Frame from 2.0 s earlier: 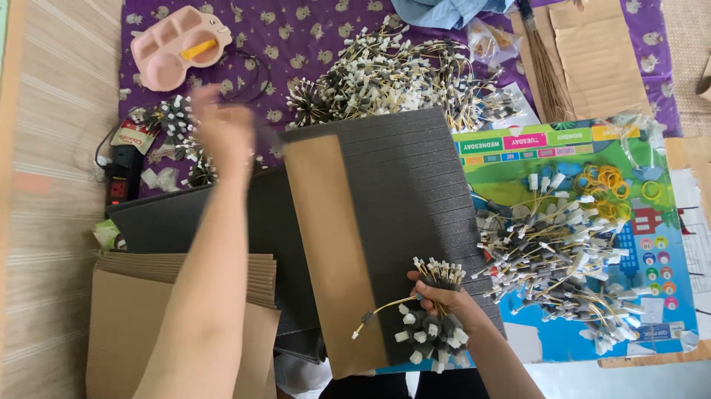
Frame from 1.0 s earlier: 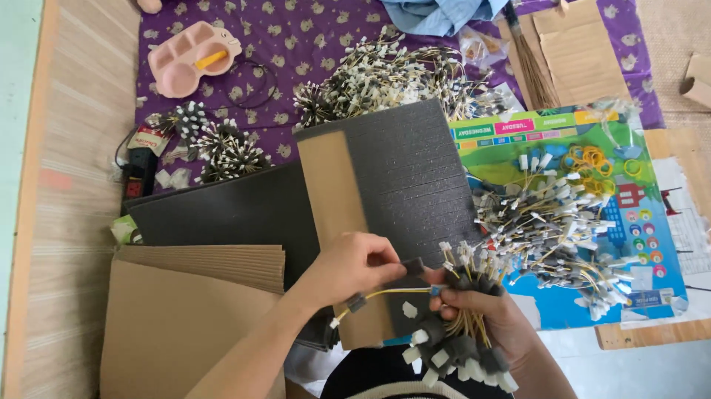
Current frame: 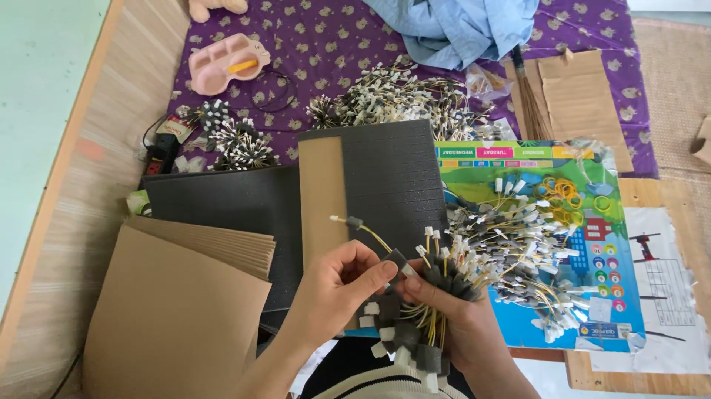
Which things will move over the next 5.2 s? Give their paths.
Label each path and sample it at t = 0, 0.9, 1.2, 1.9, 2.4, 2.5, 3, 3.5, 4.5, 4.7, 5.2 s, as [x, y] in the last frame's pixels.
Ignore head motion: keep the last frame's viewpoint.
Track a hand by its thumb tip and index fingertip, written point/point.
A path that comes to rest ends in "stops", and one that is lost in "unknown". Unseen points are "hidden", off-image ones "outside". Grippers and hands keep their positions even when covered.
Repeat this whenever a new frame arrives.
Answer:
bundle of foam-wrapped wires with white connectors: [431, 308] [448, 316] [450, 316] [454, 314] [462, 299] [463, 302] [458, 312] [464, 311] [484, 322] [619, 316] [595, 313]
dark gray foam strip: [393, 263] [402, 272] [387, 275] [398, 279] [418, 261] [416, 261] [409, 259] [408, 275] hidden hidden hidden
left hand: [394, 265]/[382, 282] [405, 284]/[405, 265] [381, 286]/[393, 281] [399, 267]/[394, 248] [412, 297]/[414, 291] [408, 291]/[412, 288] [413, 295]/[416, 249] [417, 300]/[416, 256] [436, 263]/[422, 289] [494, 295]/[469, 298] [488, 295]/[468, 302]
right hand: [411, 281]/[409, 264] [424, 283]/[428, 265] [430, 282]/[421, 273] [420, 301]/[419, 293] [440, 263]/[433, 256] [439, 265]/[430, 260] [428, 284]/[432, 268] [435, 278]/[432, 270] [473, 292]/[472, 276] [592, 286]/[595, 250] [572, 280]/[571, 259]

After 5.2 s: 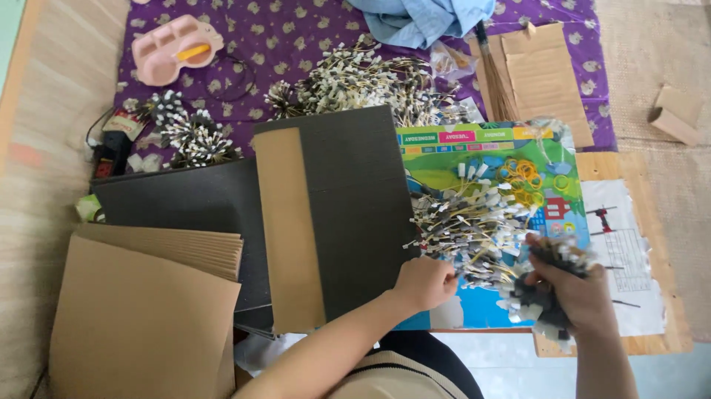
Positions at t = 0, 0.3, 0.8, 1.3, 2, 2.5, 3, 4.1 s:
bundle of foam-wrapped wires with white connectors: [552, 288] [488, 288] [399, 281] [391, 284] [384, 269] [398, 300] [403, 301] [390, 299]
dark gray foam strip: hidden hidden [274, 127] [288, 123] [306, 176] [339, 250] [348, 240] hidden
single yellow wire with connectors: hidden [419, 277] [348, 279] [346, 294] [351, 295] [372, 326] [349, 331] [340, 228]
left hand: [455, 277]/[435, 286] [396, 299]/[391, 299] [298, 165]/[298, 164] [300, 129]/[302, 130] [306, 192]/[310, 175] [351, 240]/[349, 227] [348, 248]/[351, 250] [360, 251]/[344, 272]
right hand: [530, 258]/[530, 237] [465, 271]/[459, 254] [379, 259]/[373, 258] [374, 264]/[371, 268] [367, 250]/[341, 228] [388, 281]/[381, 293] [384, 284]/[369, 261] [359, 283]/[371, 273]

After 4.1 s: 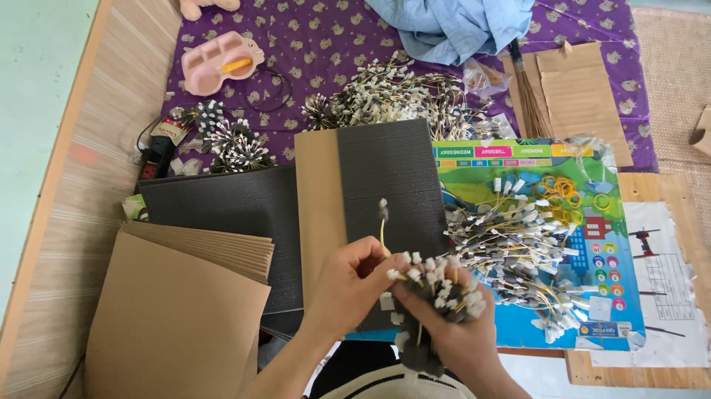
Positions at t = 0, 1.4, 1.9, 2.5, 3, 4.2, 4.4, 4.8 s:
bundle of foam-wrapped wires with white connectors: [431, 308] [439, 330] [437, 314] [434, 315] [440, 331] [449, 296] [452, 296] [455, 296]
dark gray foam strip: hidden [377, 301] [377, 287] [376, 272] [380, 276] [410, 275] stops
single yellow wire with connectors: [383, 235] [360, 344] [391, 287] [365, 284] [353, 311] [387, 259] [376, 248] [374, 247]
left hand: [403, 258]/[386, 278] [358, 267]/[388, 266] [378, 285]/[384, 253] [357, 249]/[342, 236] [368, 223]/[347, 205] [396, 301]/[372, 270] [395, 297]/[377, 286] [400, 307]/[407, 298]
right hand: [400, 290]/[412, 282] [414, 331]/[410, 305] [406, 293]/[418, 297] [401, 301]/[410, 297] [407, 338]/[422, 313] [420, 266]/[426, 276] [430, 254]/[430, 284] [423, 263]/[425, 266]

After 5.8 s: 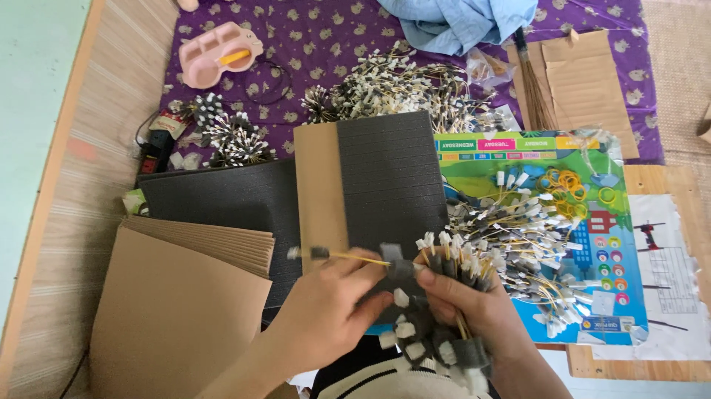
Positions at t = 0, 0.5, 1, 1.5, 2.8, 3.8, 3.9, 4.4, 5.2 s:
bundle of foam-wrapped wires with white connectors: [447, 305] [448, 309] [451, 308] [444, 309] [440, 285] [603, 303] [602, 304] [558, 276] [492, 288]
dark gray foam strip: [397, 264] [397, 268] [403, 277] [393, 292] hidden hidden hidden hidden hidden
single yellow wire with connectors: [355, 257] [353, 262] [346, 285] [334, 315] hidden hidden hidden hidden hidden
yellow rubber band: hidden hidden hidden hidden hidden [594, 187] [598, 191] [588, 219] [474, 271]
left hand: [389, 298]/[390, 273] [401, 299]/[403, 259] [409, 297]/[411, 257] [406, 299]/[400, 291] [463, 262]/[466, 255] [582, 194]/[603, 187] [584, 200]/[603, 193] [581, 215]/[580, 209] [442, 268]/[430, 244]
right hand: [421, 275]/[419, 270] [415, 282]/[422, 285] [421, 273]/[435, 294] [410, 279]/[424, 298] [438, 290]/[454, 214] [608, 300]/[582, 301] [611, 302]/[584, 298] [566, 271]/[544, 268] [490, 285]/[484, 299]

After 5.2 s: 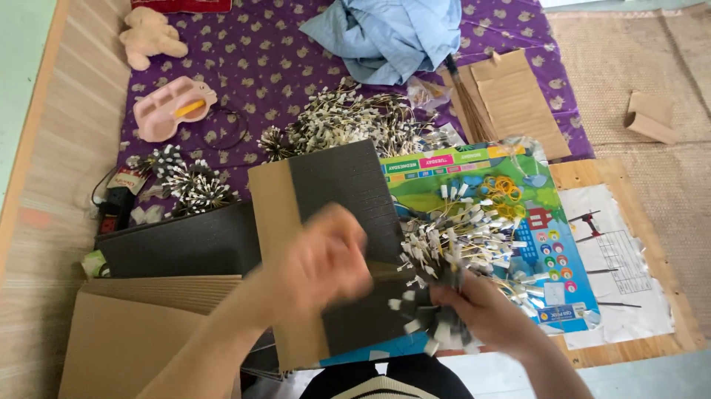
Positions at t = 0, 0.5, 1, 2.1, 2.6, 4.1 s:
bundle of foam-wrapped wires with white connectors: [442, 294] [387, 336] [439, 300] [436, 323] [435, 309] [421, 268]
yellow rubber band: [391, 274] [448, 275] [425, 292] [422, 316] [432, 307] [423, 257]
left hand: [363, 275]/[350, 254] [465, 269]/[476, 261] [383, 274]/[414, 295] [392, 316]/[397, 324] [384, 311]/[378, 322] [397, 235]/[365, 194]
right hand: [439, 291]/[437, 305] [394, 353]/[400, 351] [444, 296]/[453, 318] [450, 322]/[457, 346] [439, 310]/[440, 327] [430, 259]/[430, 289]

